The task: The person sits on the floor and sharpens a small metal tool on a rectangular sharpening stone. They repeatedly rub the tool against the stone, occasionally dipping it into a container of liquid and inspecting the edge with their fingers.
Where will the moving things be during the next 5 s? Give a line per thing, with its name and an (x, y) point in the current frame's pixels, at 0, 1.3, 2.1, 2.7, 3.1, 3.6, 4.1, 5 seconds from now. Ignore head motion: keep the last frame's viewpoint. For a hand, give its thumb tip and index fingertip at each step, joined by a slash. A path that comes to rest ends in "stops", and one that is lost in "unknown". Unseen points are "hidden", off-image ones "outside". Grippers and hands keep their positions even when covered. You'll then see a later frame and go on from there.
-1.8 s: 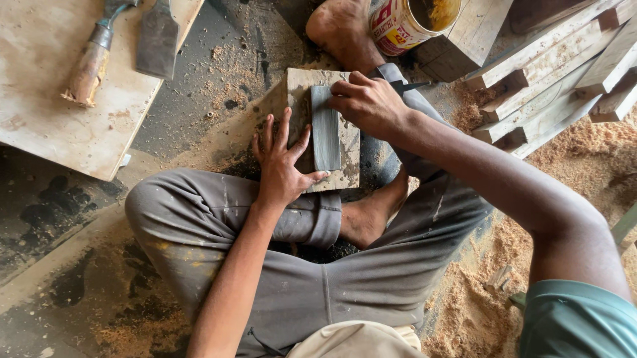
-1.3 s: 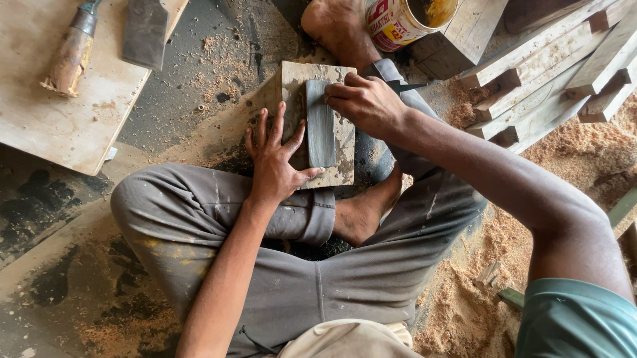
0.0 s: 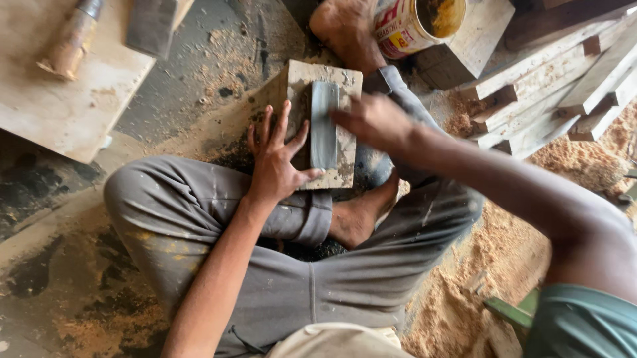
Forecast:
small dark metal chisel blade: hidden hidden hidden (395, 96) (388, 138) hidden hidden hidden
right hand: (345, 123)/(330, 112) (342, 141)/(323, 129) (339, 151)/(320, 140) (350, 117)/(336, 105) (336, 161)/(334, 158) (351, 128)/(334, 116) (351, 132)/(332, 115) (339, 143)/(318, 132)

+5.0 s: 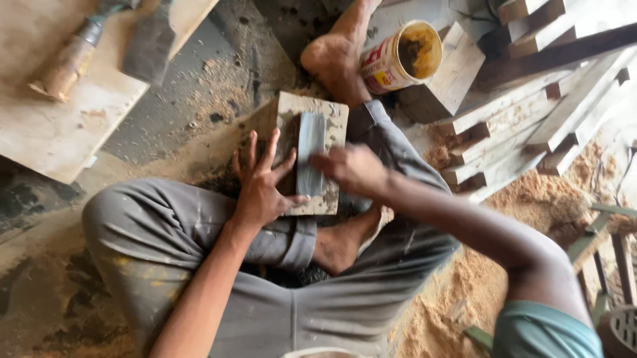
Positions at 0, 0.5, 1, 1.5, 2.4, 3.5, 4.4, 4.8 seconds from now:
small dark metal chisel blade: hidden hidden hidden hidden (394, 254) (339, 231) (369, 138) (366, 140)
left hand: (310, 199)/(295, 148) (307, 198)/(294, 150) (308, 203)/(293, 154) (307, 199)/(292, 146) (305, 195)/(291, 147) stops
right hand: (329, 170)/(310, 158) (326, 201)/(314, 196) (325, 134)/(313, 126) (317, 130)/(309, 125) (420, 254)/(403, 239) (340, 244)/(347, 235) (311, 151)/(309, 141) (307, 148)/(309, 142)

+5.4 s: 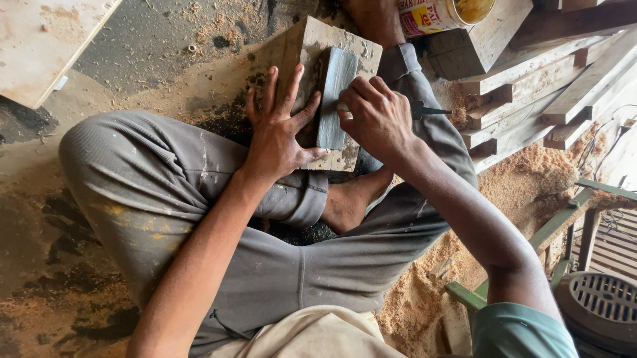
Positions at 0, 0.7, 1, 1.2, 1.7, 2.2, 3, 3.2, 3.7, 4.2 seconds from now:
small dark metal chisel blade: (410, 109) (408, 93) (413, 79) (415, 70) (407, 129) (420, 72) hidden hidden hidden (403, 131)
right hand: (343, 111)/(343, 102) (346, 99)/(349, 96) (347, 91)/(347, 86) (347, 86)/(347, 84) (346, 120)/(343, 113) (348, 81)/(351, 75) (338, 121)/(339, 118) (346, 99)/(342, 93) (346, 98)/(344, 94) (344, 116)/(341, 110)

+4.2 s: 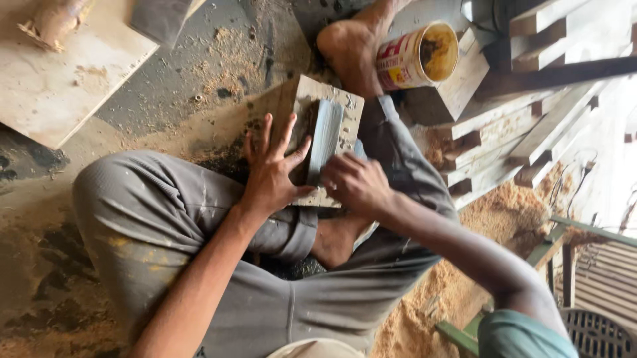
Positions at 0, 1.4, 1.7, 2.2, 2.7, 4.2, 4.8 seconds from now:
small dark metal chisel blade: (386, 176) hidden (401, 116) (380, 255) (378, 267) (435, 293) (455, 290)
right hand: (334, 162)/(331, 157) (330, 178)/(331, 174) (342, 116)/(340, 110) (397, 255)/(369, 242) (398, 287)/(364, 251) (459, 288)/(425, 293) (466, 269)/(439, 303)

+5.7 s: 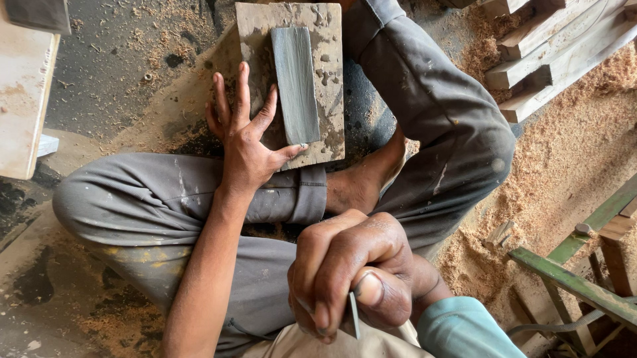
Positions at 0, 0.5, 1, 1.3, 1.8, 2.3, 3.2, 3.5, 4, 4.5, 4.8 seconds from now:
small dark metal chisel blade: (351, 314) (329, 298) (330, 90) (324, 95) (333, 99) (346, 81) hidden hidden hidden hidden hidden
left hand: (308, 151)/(281, 93) (305, 151)/(277, 92) (309, 149)/(283, 88) (309, 151)/(280, 92) (312, 156)/(285, 96) (316, 156)/(287, 96) (320, 148)/(292, 86) stops
right hand: (371, 279)/(333, 320) (345, 266)/(308, 300) (328, 81)/(319, 70) (327, 95)/(323, 82) (332, 79)/(323, 76) (331, 89)/(326, 74) (315, 88)/(314, 83) (329, 112)/(319, 110) (325, 71)/(320, 69) (327, 110)/(320, 112) (324, 115)/(320, 114)

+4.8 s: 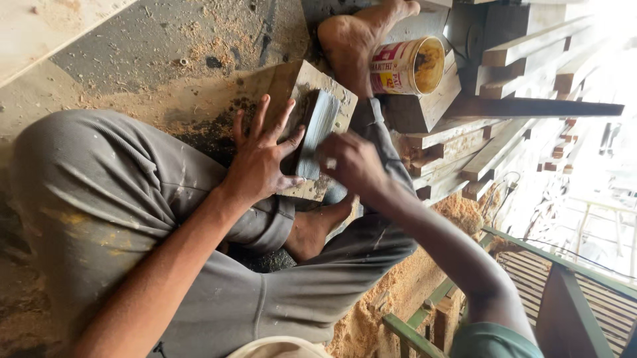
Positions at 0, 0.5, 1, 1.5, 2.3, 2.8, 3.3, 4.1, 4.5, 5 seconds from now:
small dark metal chisel blade: hidden hidden hidden hidden (384, 150) (364, 157) (344, 164) (333, 168) stops
left hand: (305, 186)/(303, 130) (306, 191)/(305, 138) (308, 195)/(306, 139) (304, 186)/(305, 139) (305, 187)/(305, 130) (308, 187)/(305, 132) (307, 185)/(302, 132) (310, 180)/(301, 132) (312, 173)/(302, 127) (313, 173)/(302, 127)
right hand: (321, 158)/(320, 156) (331, 161)/(327, 152) (331, 155)/(330, 150) (335, 150)/(328, 145) (325, 154)/(323, 150) (330, 168)/(325, 157) (331, 163)/(334, 153) (325, 171)/(326, 159) stops

